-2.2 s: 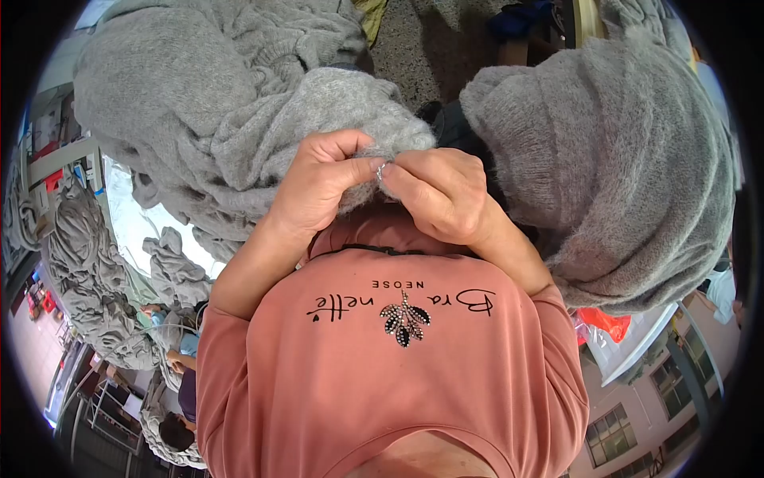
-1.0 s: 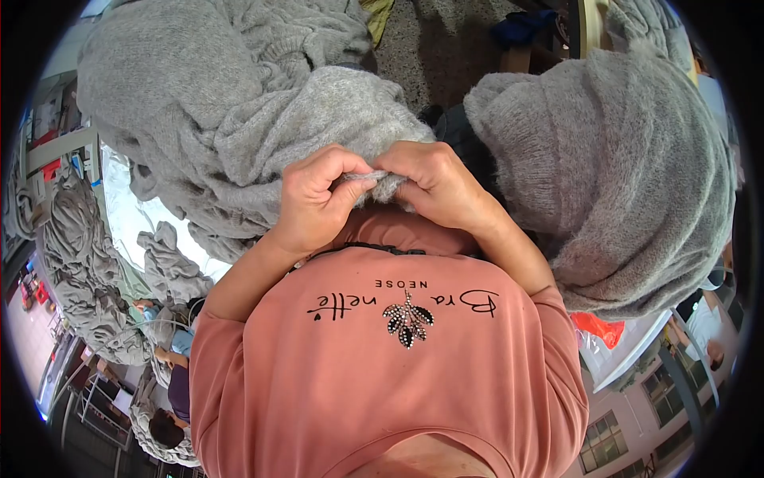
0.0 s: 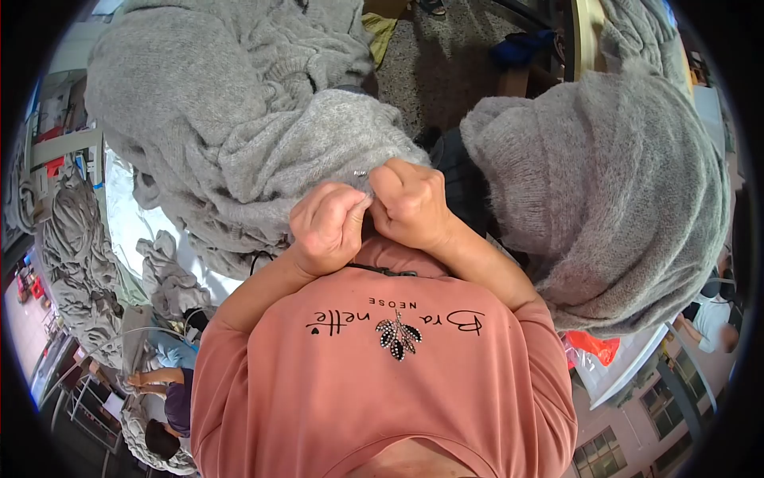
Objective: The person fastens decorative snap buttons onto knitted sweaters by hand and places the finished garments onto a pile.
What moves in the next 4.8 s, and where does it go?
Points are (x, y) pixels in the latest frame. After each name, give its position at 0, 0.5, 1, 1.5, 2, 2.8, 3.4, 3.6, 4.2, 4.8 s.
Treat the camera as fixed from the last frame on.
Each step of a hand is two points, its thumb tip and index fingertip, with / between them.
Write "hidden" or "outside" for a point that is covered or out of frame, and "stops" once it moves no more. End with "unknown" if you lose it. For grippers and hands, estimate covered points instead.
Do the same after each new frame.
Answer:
grey fuzzy knitted sweater: (328, 149) (306, 168) (65, 160) (187, 52) stops
grey fuzzy knitted sweater: (615, 191) (615, 191) (615, 191) (615, 191) (617, 222) (340, 122) (362, 140) (362, 140) (367, 151) (421, 193)
left hand: (365, 193)/(359, 194) (401, 208)/(389, 191) unknown
right hand: (376, 193)/(385, 192) (374, 275)/(341, 269) (402, 273)/(389, 246) (471, 256)/(472, 246) (450, 250)/(449, 245) (606, 200)/(487, 16) (485, 262)/(481, 261) (425, 166)/(422, 159) (388, 189)/(369, 171) (608, 263)/(581, 212)

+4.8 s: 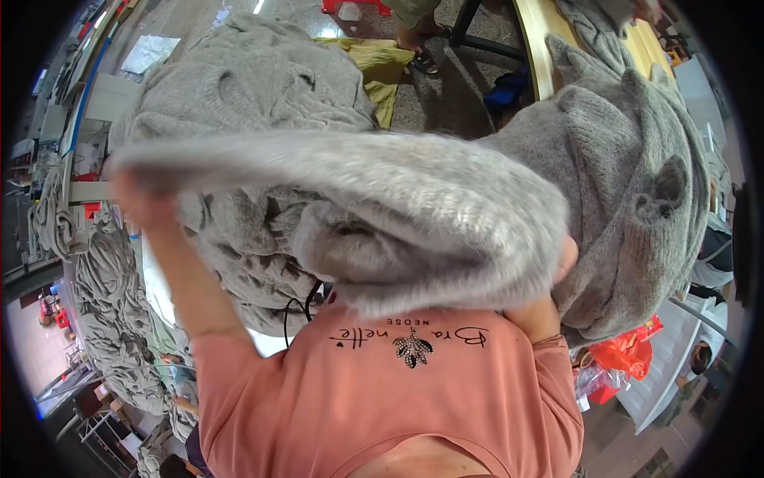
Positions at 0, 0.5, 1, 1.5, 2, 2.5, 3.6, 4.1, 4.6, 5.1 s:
grey fuzzy knitted sweater: (382, 209) (333, 191) (326, 191) (337, 195) (320, 199) (252, 266) (314, 220) (337, 218) (321, 207) (314, 211)
left hand: (142, 176)/(143, 163) (289, 155)/(285, 162) (247, 207)/(246, 203) (260, 254)/(258, 240) (271, 235)/(271, 215) (55, 365)/(50, 353) (385, 226)/(387, 218) (320, 167)/(323, 155) (384, 213)/(391, 208) (377, 225)/(380, 215)
right hand: (543, 230)/(504, 195) (408, 180)/(417, 165) (409, 206)/(418, 201) (419, 208)/(426, 199) (460, 162)/(454, 154) (506, 339)/(487, 351) (395, 223)/(399, 216) (401, 229)/(402, 221) (399, 233)/(394, 220) (399, 225)/(387, 219)

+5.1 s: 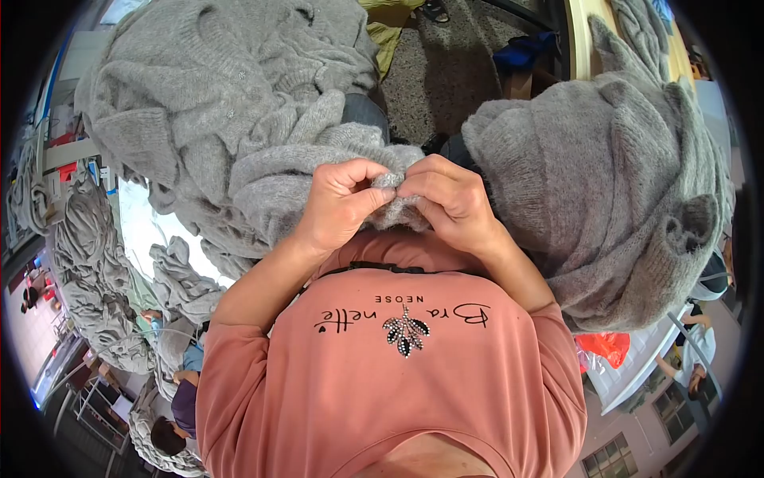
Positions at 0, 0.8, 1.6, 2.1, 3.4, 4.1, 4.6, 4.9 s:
grey fuzzy knitted sweater: (313, 173) (309, 169) (321, 169) (314, 171) (257, 208) (278, 185) (269, 202) (274, 195)
left hand: (391, 196)/(396, 183) (383, 192)/(387, 187) (367, 174)/(367, 170) (376, 180)/(373, 183) (370, 164)/(369, 161) (373, 180)/(374, 174) (365, 190)/(364, 184) (357, 186)/(358, 181)
right hand: (418, 198)/(407, 191) (407, 203)/(406, 190) (440, 153)/(442, 145) (382, 190)/(395, 186) (427, 196)/(411, 183) (397, 180)/(384, 174) (404, 185)/(377, 180) (396, 186)/(380, 182)

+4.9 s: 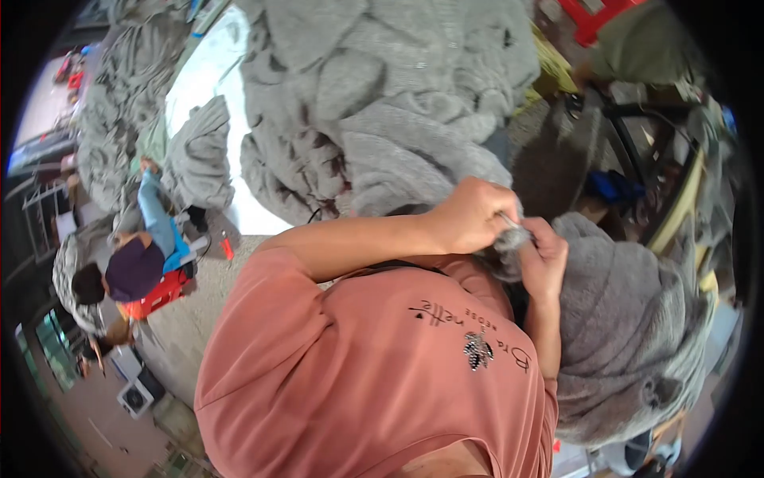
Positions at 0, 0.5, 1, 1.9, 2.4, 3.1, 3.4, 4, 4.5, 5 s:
grey fuzzy knitted sweater: (424, 167) (439, 167) (443, 167) (442, 169) (453, 171) (472, 177) (462, 175) (430, 162) (472, 177) (498, 183)
left hand: (505, 221)/(511, 219) (510, 207)/(518, 206) (504, 208)/(514, 205) (500, 212)/(497, 213) (505, 221)/(493, 226) (500, 226)/(501, 224) (495, 233)/(497, 230) (515, 212)/(517, 211) (525, 127)/(530, 120) (488, 108)/(495, 101)
right hand: (522, 240)/(515, 229) (529, 227)/(529, 217) (536, 224)/(539, 218) (515, 210)/(510, 214) (520, 217)/(515, 215) (526, 229)/(522, 233) (515, 226)/(513, 229) (524, 218)/(527, 219) (534, 216)/(533, 207) (539, 216)/(558, 212)

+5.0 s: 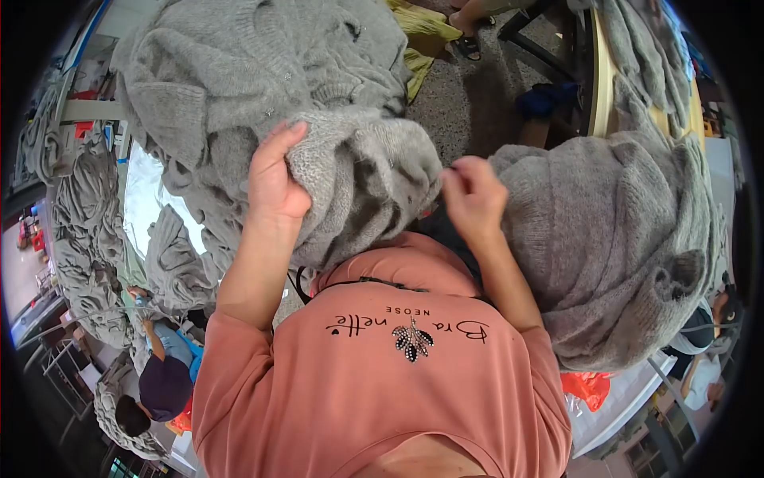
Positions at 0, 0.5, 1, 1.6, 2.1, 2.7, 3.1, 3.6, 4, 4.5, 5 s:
grey fuzzy knitted sweater: (352, 179) (358, 176) (349, 172) (346, 180) (361, 188) (361, 196) (361, 186) (344, 177) (341, 177) (346, 177) (353, 181)
left hand: (301, 126)/(308, 113) (328, 147)/(334, 131) (400, 206)/(407, 201) (383, 227)/(388, 221) (380, 245)/(387, 238) (390, 242)/(395, 237) (370, 204)/(375, 197) (389, 216)/(387, 212) (378, 210)/(378, 208) (383, 219)/(384, 211) (390, 201)/(392, 199)
right hand: (433, 178)/(451, 163) (459, 180)/(455, 164) (427, 218)/(425, 208) (416, 233)/(406, 228) (409, 251)/(404, 235) (415, 251)/(413, 238) (444, 216)/(444, 201) (400, 218)/(405, 211) (403, 201)/(405, 204) (400, 213)/(402, 207) (407, 206)/(410, 196)

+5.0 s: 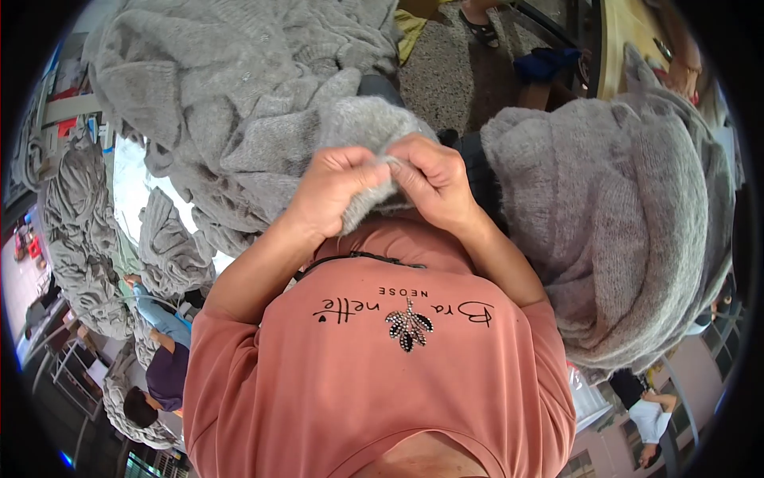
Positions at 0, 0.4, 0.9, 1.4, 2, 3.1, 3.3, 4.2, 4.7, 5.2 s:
grey fuzzy knitted sweater: (334, 143) (345, 135) (346, 120) (340, 124) (301, 135) (254, 182) (261, 175) (294, 134) (299, 133) (302, 134)
left hand: (378, 164)/(380, 161) (276, 54)/(281, 42) (409, 158)/(417, 149) (399, 169)/(401, 166) (385, 161)/(385, 159) (351, 187)/(335, 185) (341, 189)/(325, 185) (335, 182)/(334, 178) (333, 176)/(336, 171) (337, 179)/(329, 179)
right hand: (397, 169)/(400, 157) (453, 152)/(455, 134) (431, 194)/(422, 181) (422, 175)/(418, 170) (415, 173)/(400, 153) (365, 154)/(367, 163) (356, 153)/(364, 149) (383, 189)/(371, 171) (377, 193)/(368, 183) (368, 183)/(347, 170)

